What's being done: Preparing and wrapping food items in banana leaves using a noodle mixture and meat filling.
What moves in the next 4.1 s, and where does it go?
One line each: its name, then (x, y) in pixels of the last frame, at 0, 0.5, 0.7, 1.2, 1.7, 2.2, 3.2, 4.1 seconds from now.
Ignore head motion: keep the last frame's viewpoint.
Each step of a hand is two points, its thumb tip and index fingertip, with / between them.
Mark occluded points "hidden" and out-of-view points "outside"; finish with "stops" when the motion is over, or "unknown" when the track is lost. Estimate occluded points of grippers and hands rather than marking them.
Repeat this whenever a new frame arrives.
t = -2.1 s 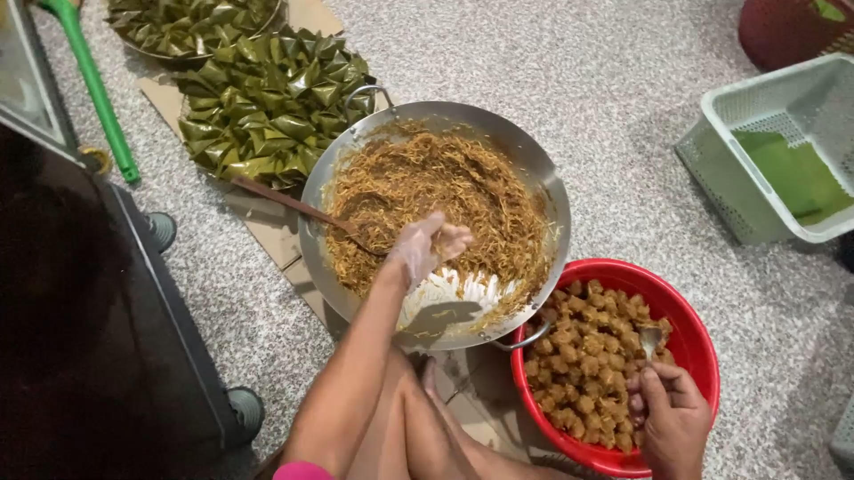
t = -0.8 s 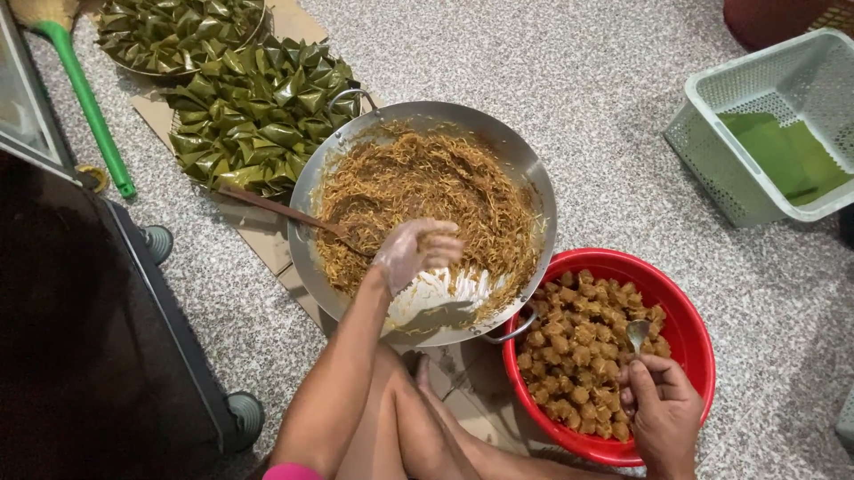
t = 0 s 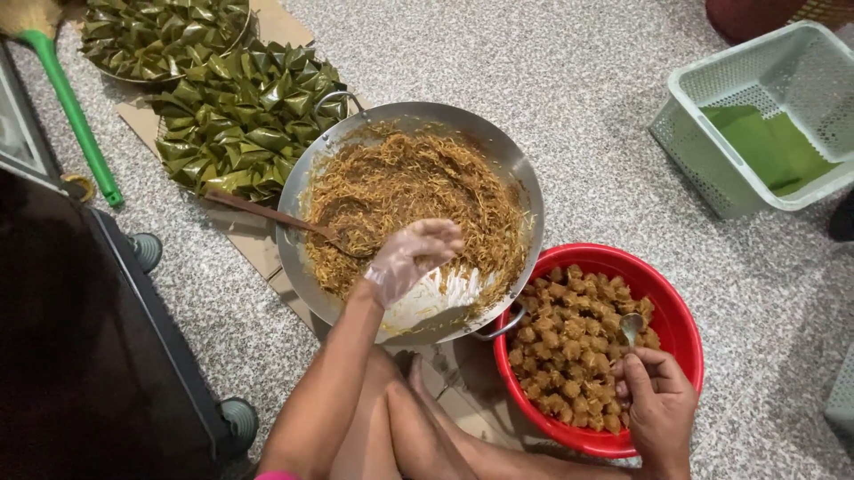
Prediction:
small metal spoon: (631, 329) (665, 328) (665, 329) (501, 271) hidden hidden (454, 238) (490, 223)
left hand: (444, 246)/(453, 223) (542, 267)/(541, 276) (580, 277)/(572, 258) (368, 209)/(373, 208) (368, 192)/(373, 193) (373, 190)/(377, 189) (415, 225)/(416, 216) (421, 220)/(418, 221)
right hand: (633, 363)/(629, 354) (663, 361)/(658, 354) (661, 364)/(659, 355) (519, 292)/(516, 284) (451, 248)/(446, 247) (471, 276)/(470, 276) (475, 252)/(478, 250) (496, 238)/(497, 242)

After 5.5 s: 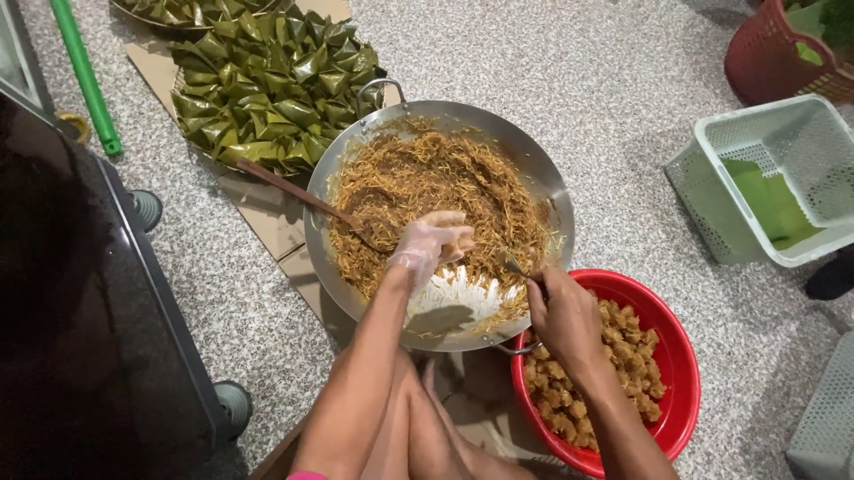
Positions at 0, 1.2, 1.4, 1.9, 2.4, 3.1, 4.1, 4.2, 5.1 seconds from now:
small metal spoon: (516, 267) (590, 349) (590, 350) (608, 347) (734, 362) (697, 344) hidden hidden (494, 242)
left hand: (459, 235)/(460, 213) (468, 223)/(476, 215) (466, 222)/(468, 217) (457, 207)/(469, 224) (511, 258)/(513, 240) (562, 242)/(558, 247) (420, 191)/(429, 196) (420, 189)/(428, 195) (455, 247)/(460, 242)
right hand: (533, 282)/(534, 287) (607, 377)/(605, 372) (608, 377)/(608, 373) (626, 376)/(626, 368) (738, 393)/(744, 384) (711, 379)/(708, 366) (486, 260)/(478, 259) (489, 265)/(485, 271) (515, 271)/(513, 264)

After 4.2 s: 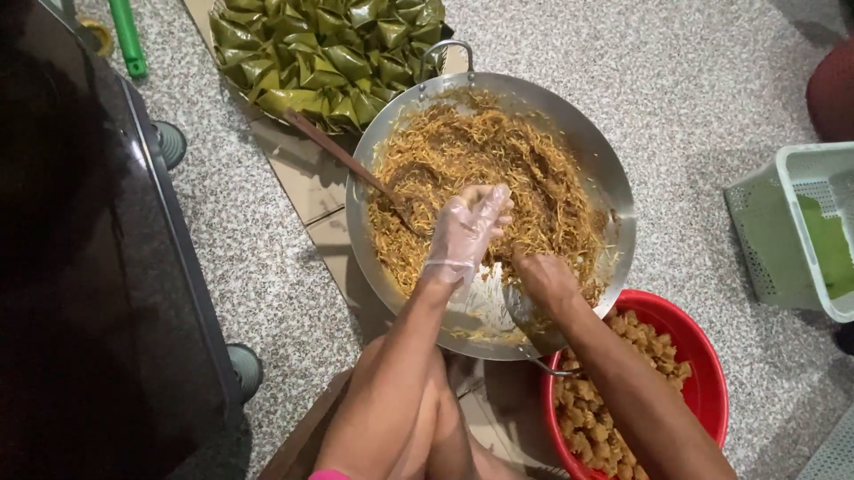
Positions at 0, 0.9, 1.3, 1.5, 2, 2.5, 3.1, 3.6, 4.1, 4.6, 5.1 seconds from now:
small metal spoon: hidden (557, 256) (646, 344) (660, 380) (656, 395) (653, 395) (656, 395) (694, 406) (699, 403) (623, 357) (559, 318)
brown filling ball: hidden (512, 255) (512, 243) (509, 252) (519, 254) (530, 263) (547, 280) hidden hidden hidden hidden
left hand: (500, 188)/(503, 195) (517, 254)/(522, 249) (527, 236)/(527, 226) (527, 224)/(531, 241) (534, 247)/(535, 233) (542, 245)/(555, 245) (561, 262)/(566, 261) (591, 305)/(591, 296) (607, 322)/(612, 302) (495, 207)/(493, 202) (507, 197)/(501, 201)
right hand: (533, 272)/(526, 276) (575, 291)/(572, 282) (646, 380)/(642, 379) (657, 415)/(653, 407) (652, 428)/(654, 418) (651, 430)/(652, 419) (654, 432)/(656, 420) (688, 439)/(690, 430) (691, 437)/(695, 428) (552, 293)/(547, 280) (525, 279)/(520, 282)

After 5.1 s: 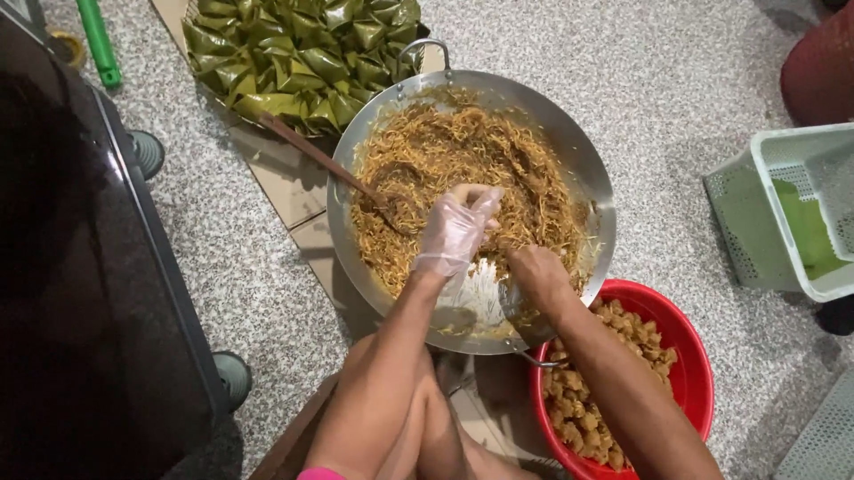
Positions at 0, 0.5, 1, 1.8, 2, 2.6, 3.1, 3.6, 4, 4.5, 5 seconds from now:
small metal spoon: (557, 309) (502, 279) (557, 255) (689, 400) (693, 404) (694, 407) (695, 406) (695, 406) (695, 405) (701, 404) (734, 415)
brown filling ball: hidden (492, 280) (492, 246) (525, 257) (521, 259) (513, 257) (505, 247) (519, 257) (514, 254) (522, 247) (568, 299)
left hand: (500, 191)/(494, 195) (524, 263)/(502, 246) (514, 223)/(506, 236) (542, 235)/(546, 243) (542, 243)/(549, 245) (535, 243)/(539, 248) (529, 241)/(525, 216) (540, 235)/(545, 248) (519, 209)/(543, 228) (542, 259)/(535, 237) (589, 281)/(594, 280)
right hand: (521, 272)/(517, 276) (519, 291)/(517, 292) (569, 284)/(570, 281) (683, 430)/(682, 425) (688, 434)/(687, 430) (687, 436)/(688, 429) (685, 434)/(687, 429) (686, 434)/(688, 429) (686, 435)/(688, 429) (691, 433)/(696, 428) (721, 444)/(725, 439)

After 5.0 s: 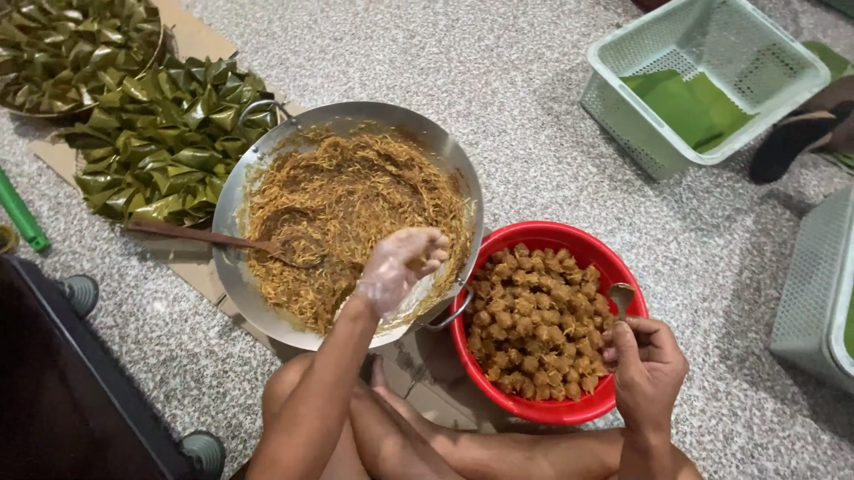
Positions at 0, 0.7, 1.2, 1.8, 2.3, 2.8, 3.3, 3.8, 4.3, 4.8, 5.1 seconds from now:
small metal spoon: (621, 299) (638, 294) (638, 292) hidden hidden hidden (408, 290) (402, 284) (395, 276) (413, 234) (405, 252)
brown filling ball: (420, 259) (554, 277) hidden hidden hidden hidden hidden hidden hidden hidden hidden
left hand: (428, 236)/(438, 232) (572, 267)/(569, 259) (578, 228)/(563, 242) (291, 204)/(319, 204) (294, 193)/(319, 197) (302, 206)/(325, 199) (291, 204)/(316, 195) (293, 203)/(315, 197) (384, 292)/(389, 262) (376, 233)/(380, 236) (359, 212)/(363, 225)
right hand: (620, 330)/(622, 324) (634, 325)/(636, 319) (635, 322)/(637, 316) (446, 262)/(444, 253) (424, 235)/(421, 231) (439, 247)/(442, 254) (425, 283)/(425, 286) (421, 271)/(420, 270) (413, 281)/(410, 289) (437, 236)/(440, 242) (444, 253)/(441, 251)

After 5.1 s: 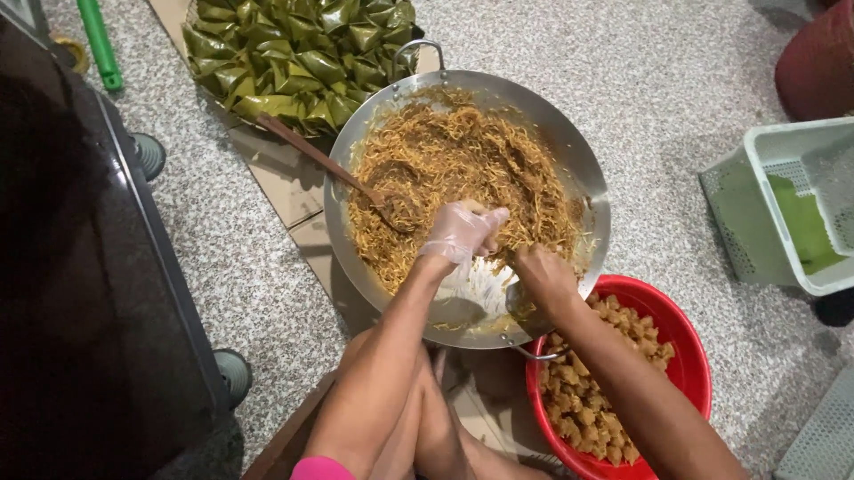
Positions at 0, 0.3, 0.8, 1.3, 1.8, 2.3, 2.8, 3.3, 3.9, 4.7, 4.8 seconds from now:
small metal spoon: (514, 262) (503, 273) (481, 296) (576, 274) (651, 378) (662, 381) (661, 380) (659, 378) (741, 398) (734, 387) (711, 377)
brown filling ball: (488, 240) (477, 223) (482, 244) (486, 265) (492, 252) (504, 251) (492, 240) (489, 248) (562, 312) hidden hidden
left hand: (504, 210)/(494, 222) (479, 188)/(487, 200) (498, 281)/(484, 280) (501, 254)/(506, 249) (513, 235)/(510, 241) (517, 233)/(528, 239) (514, 246)/(511, 225) (507, 215)/(516, 226) (596, 310)/(589, 304) (675, 387)/(662, 373) (620, 339)/(613, 322)
right hand: (531, 271)/(528, 267) (521, 277)/(515, 277) (511, 307)/(511, 310) (587, 312)/(589, 305) (647, 415)/(652, 408) (655, 415)/(661, 405) (654, 414)/(661, 408) (652, 413)/(660, 406) (725, 430)/(733, 428) (726, 418)/(730, 414) (705, 411)/(709, 406)

